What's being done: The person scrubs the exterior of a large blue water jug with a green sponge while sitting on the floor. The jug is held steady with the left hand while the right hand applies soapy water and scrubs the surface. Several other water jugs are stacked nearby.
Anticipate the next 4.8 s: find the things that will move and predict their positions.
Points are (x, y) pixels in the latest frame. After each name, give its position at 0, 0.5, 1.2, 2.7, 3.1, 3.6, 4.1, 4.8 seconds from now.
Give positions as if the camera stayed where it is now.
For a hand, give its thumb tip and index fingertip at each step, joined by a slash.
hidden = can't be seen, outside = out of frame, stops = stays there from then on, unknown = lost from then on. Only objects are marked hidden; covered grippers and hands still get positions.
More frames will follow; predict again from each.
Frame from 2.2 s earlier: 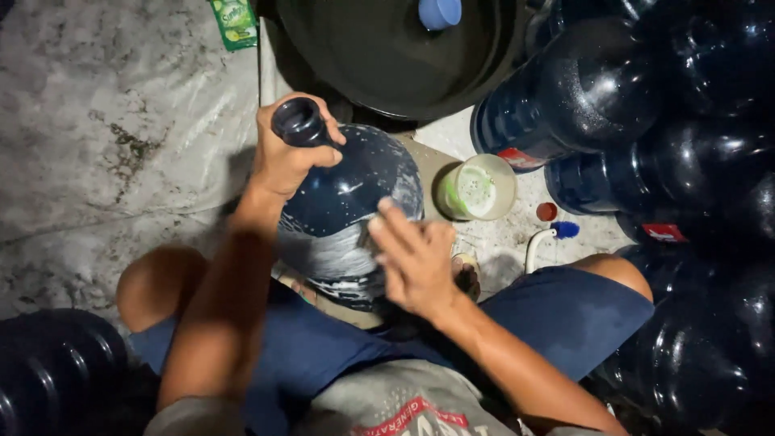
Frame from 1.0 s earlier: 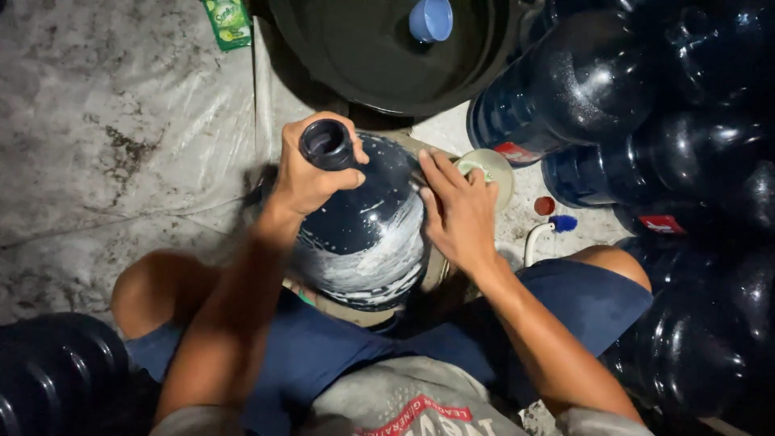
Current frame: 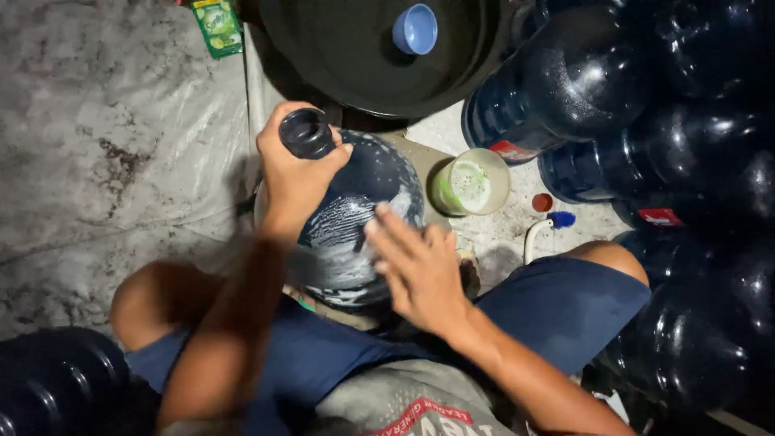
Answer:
large blue soapy water jug: (349, 216) (346, 218) (336, 205) (336, 204) (349, 205) (353, 219) (356, 203) (323, 173)
green scrubbing sponge: (410, 174) (409, 171) (406, 184) (391, 243) (399, 212) (411, 170) (448, 170) (471, 171)
left hand: (346, 148)/(327, 118) (330, 147)/(316, 122) (306, 127)/(279, 109) (310, 153)/(289, 117) (334, 146)/(314, 115) (339, 153)/(328, 134) (339, 154)/(327, 129) (249, 115)/(205, 85)
right hand: (382, 265)/(365, 227) (417, 187)/(410, 153) (405, 204)/(419, 167) (381, 266)/(389, 238) (377, 271)/(343, 236) (424, 192)/(410, 156) (368, 286)/(325, 242) (473, 169)/(472, 168)

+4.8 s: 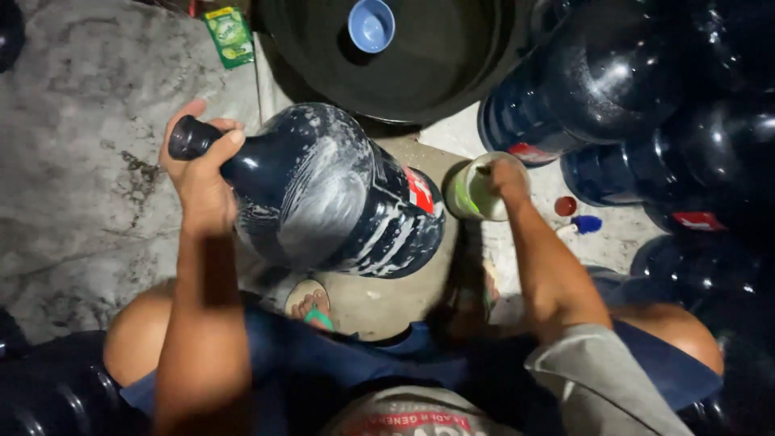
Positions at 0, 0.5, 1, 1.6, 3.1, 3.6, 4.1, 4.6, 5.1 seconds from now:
large blue soapy water jug: (325, 190) (321, 190) (328, 199) (324, 195) (320, 188) (317, 188) (323, 195) (327, 224) (335, 229)
green scrubbing sponge: (487, 173) (425, 162) (392, 182) hidden (401, 165) (377, 188) (367, 230) (386, 172) (391, 168)
left hand: (247, 136)/(204, 108) (250, 145)/(200, 143) (264, 150)/(225, 138) (225, 137)/(183, 154) (255, 140)/(222, 125) (256, 146)/(223, 123) (264, 129)/(231, 122) (285, 164)/(252, 137) (307, 168)/(274, 140)
right hand: (489, 172)/(489, 170) (438, 175)/(436, 147) (396, 203)/(399, 167) (423, 221)/(436, 196) (404, 183)/(410, 154) (373, 211)/(389, 170) (366, 254)/(375, 217) (389, 177)/(382, 164) (397, 172)/(390, 161)

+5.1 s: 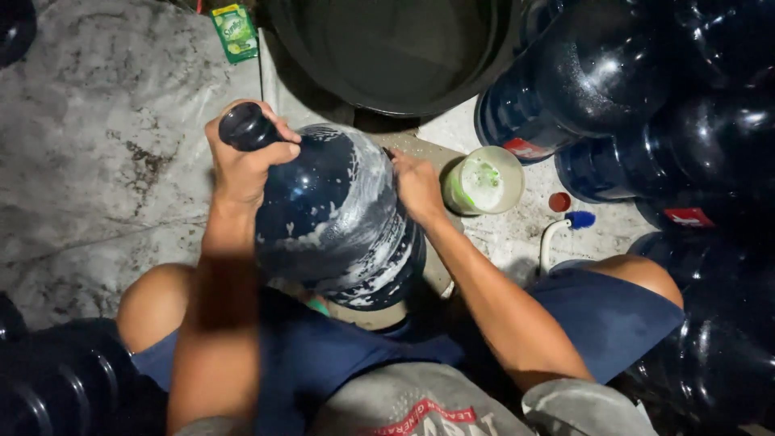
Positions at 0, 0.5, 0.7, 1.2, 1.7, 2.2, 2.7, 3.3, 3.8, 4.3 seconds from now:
large blue soapy water jug: (335, 212) (319, 181) (317, 183) (316, 171) (313, 175) (313, 174) (319, 181) (322, 188) (327, 171) (328, 206)
green scrubbing sponge: (390, 157) (378, 235) (395, 193) (391, 188) (363, 191) (392, 231) (398, 234) hidden hidden (392, 177)
left hand: (310, 153)/(279, 125) (247, 121)/(216, 109) (248, 126)/(197, 118) (242, 111)/(188, 127) (230, 120)/(189, 126) (218, 131)/(185, 127) (225, 140)/(197, 145) (243, 135)/(214, 136) (236, 100)/(196, 94) (247, 142)/(219, 123)
right hand: (396, 161)/(389, 151) (366, 255)/(391, 221) (393, 203)/(410, 181) (378, 208)/(408, 180) (354, 212)/(379, 179) (383, 249)/(405, 223) (395, 250)/(406, 223) (414, 218)/(427, 197) (412, 210)/(427, 181) (396, 177)/(381, 175)

